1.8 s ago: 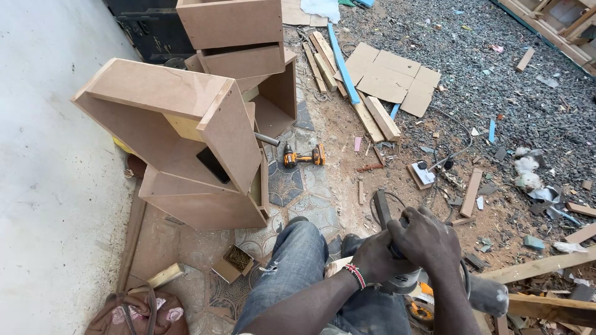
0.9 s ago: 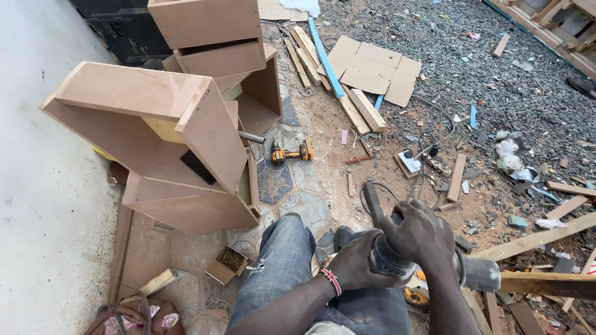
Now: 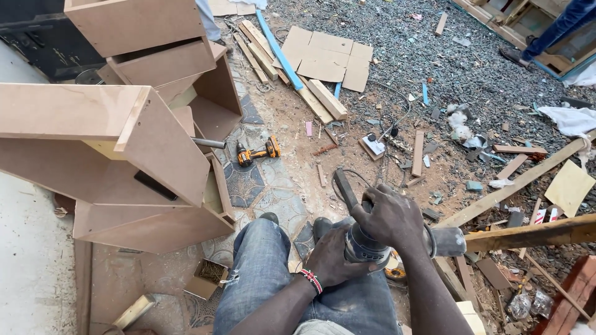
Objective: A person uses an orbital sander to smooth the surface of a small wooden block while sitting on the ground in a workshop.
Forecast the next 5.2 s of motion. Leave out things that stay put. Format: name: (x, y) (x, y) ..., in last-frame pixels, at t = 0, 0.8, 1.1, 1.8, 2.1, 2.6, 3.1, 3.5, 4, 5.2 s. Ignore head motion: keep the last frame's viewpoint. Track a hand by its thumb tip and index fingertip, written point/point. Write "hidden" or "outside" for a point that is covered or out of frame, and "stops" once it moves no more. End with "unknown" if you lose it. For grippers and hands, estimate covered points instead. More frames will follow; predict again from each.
blue and grey orbital sander: (370, 239) (373, 240) (371, 235) (372, 217) (384, 216) (413, 234) (408, 236) (403, 236) (402, 239) (393, 240)
curved pale wooden block: hidden (360, 266) (354, 262) (337, 243) (345, 241) (359, 251) (358, 253) (362, 261) (358, 259) (341, 261)
left hand: (375, 270)/(357, 229) (360, 255)/(355, 223) (352, 241)/(352, 222) (341, 216)/(331, 222) (343, 218)/(337, 230) (360, 251)/(345, 246) (357, 232)/(339, 250) (363, 282)/(367, 249) (366, 276)/(348, 240) (327, 227)/(325, 252)
right hand: (356, 206)/(368, 200) (362, 203)/(374, 204) (358, 221)/(372, 198) (365, 199)/(373, 185) (380, 187)/(387, 174) (423, 217)/(431, 206) (416, 219)/(420, 208) (413, 220)/(416, 207) (414, 218)/(415, 207) (398, 225)/(408, 204)

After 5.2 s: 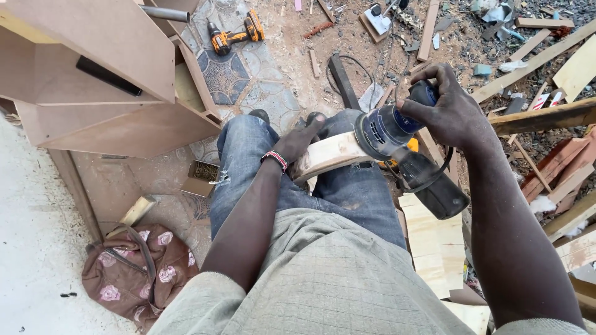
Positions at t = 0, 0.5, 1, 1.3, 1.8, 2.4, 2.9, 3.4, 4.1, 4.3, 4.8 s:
blue and grey orbital sander: (394, 126) (400, 125) (405, 125) (403, 122) (405, 125) (405, 132) (403, 132) (398, 136) (385, 139) (386, 136) (377, 130)
curved pale wooden block: (333, 154) (339, 155) (339, 150) (342, 153) (347, 156) stops
left hand: (319, 117)/(317, 146) (324, 130)/(324, 138) (323, 126)/(320, 143) (332, 137)/(325, 153) (333, 134)/(324, 151) (324, 126)/(324, 151) (319, 127)/(324, 152) (319, 128)/(326, 151) stops
right hand: (402, 107)/(417, 82) (411, 107)/(423, 83) (414, 104)/(427, 86) (413, 103)/(420, 76) (415, 99)/(431, 82) (416, 102)/(430, 108) (416, 102)/(434, 104) (406, 106)/(432, 101) (385, 110)/(410, 91) (387, 108)/(413, 85) (374, 101)/(400, 81)

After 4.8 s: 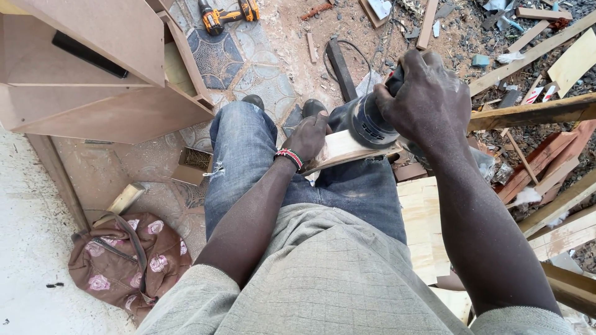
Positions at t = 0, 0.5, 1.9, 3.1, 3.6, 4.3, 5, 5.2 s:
blue and grey orbital sander: (380, 117) (376, 118) (370, 111) (374, 111) (370, 113) (370, 107) (368, 113) (374, 111)
left hand: (321, 111)/(328, 138) (321, 113)/(330, 134) (319, 126)/(330, 126) (318, 131)/(330, 129) stops
right hand: (379, 86)/(407, 66) (376, 87)/(401, 66) (362, 80)/(386, 54) (374, 83)/(396, 59) (371, 90)/(394, 67) (368, 84)/(391, 62) (366, 88)/(389, 64) (374, 89)/(399, 68)

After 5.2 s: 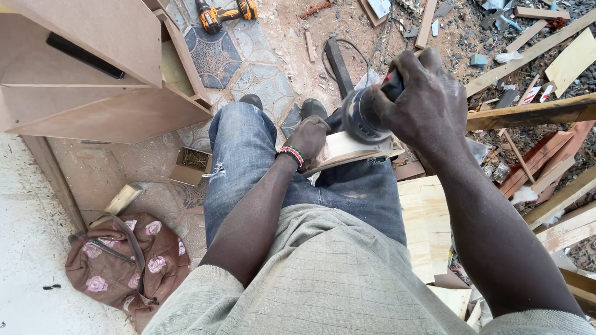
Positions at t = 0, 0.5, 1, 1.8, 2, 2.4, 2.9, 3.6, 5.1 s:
blue and grey orbital sander: (374, 110) (383, 115) (384, 121) (375, 123) (383, 114) (381, 110) (403, 108) (398, 117) (372, 104)
right hand: (374, 88)/(399, 67) (390, 90)/(410, 71) (387, 96)/(408, 73) (377, 98)/(401, 77) (386, 89)/(409, 68) (384, 82)/(405, 62) (412, 76)/(431, 64) (406, 85)/(429, 65) (375, 73)/(397, 49)

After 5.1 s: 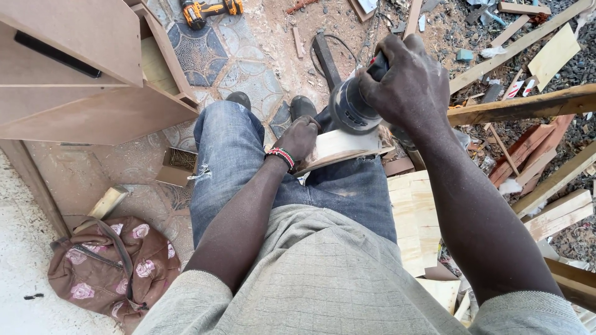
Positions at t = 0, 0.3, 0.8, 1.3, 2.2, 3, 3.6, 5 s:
right hand: (363, 71)/(384, 46) (365, 70)/(385, 47) (367, 73)/(387, 47) (363, 72)/(381, 53) (359, 70)/(377, 44) (354, 68)/(372, 43) (354, 69)/(370, 42) (361, 65)/(377, 40)

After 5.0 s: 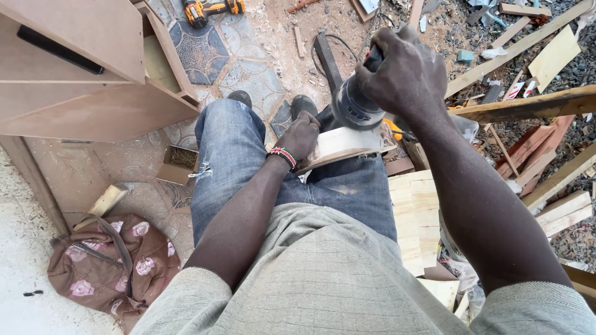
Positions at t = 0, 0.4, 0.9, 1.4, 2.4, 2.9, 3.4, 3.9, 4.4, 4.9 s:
blue and grey orbital sander: (363, 97) (363, 97) (357, 105) (383, 104) (398, 124) (376, 119) (361, 114) (356, 119) (343, 123) (337, 110)
curved pale wooden block: (345, 144) (345, 144) (344, 147) (342, 145) (341, 142) (323, 146) (328, 149) stops
left hand: (310, 127)/(317, 128) (310, 128)/(317, 129) (309, 129)/(317, 129) (306, 129)/(313, 132) (317, 114)/(303, 144) (296, 95)/(294, 99) (371, 127)/(357, 53) (365, 127)/(356, 100) (350, 135)/(340, 111) (345, 126)/(335, 102)
right hand: (363, 63)/(380, 39) (364, 64)/(382, 41) (355, 72)/(373, 51) (392, 67)/(408, 62) (416, 98)/(429, 93) (382, 89)/(399, 68) (352, 77)/(372, 64) (340, 69)/(369, 65) (319, 80)/(348, 67) (307, 69)/(328, 40)

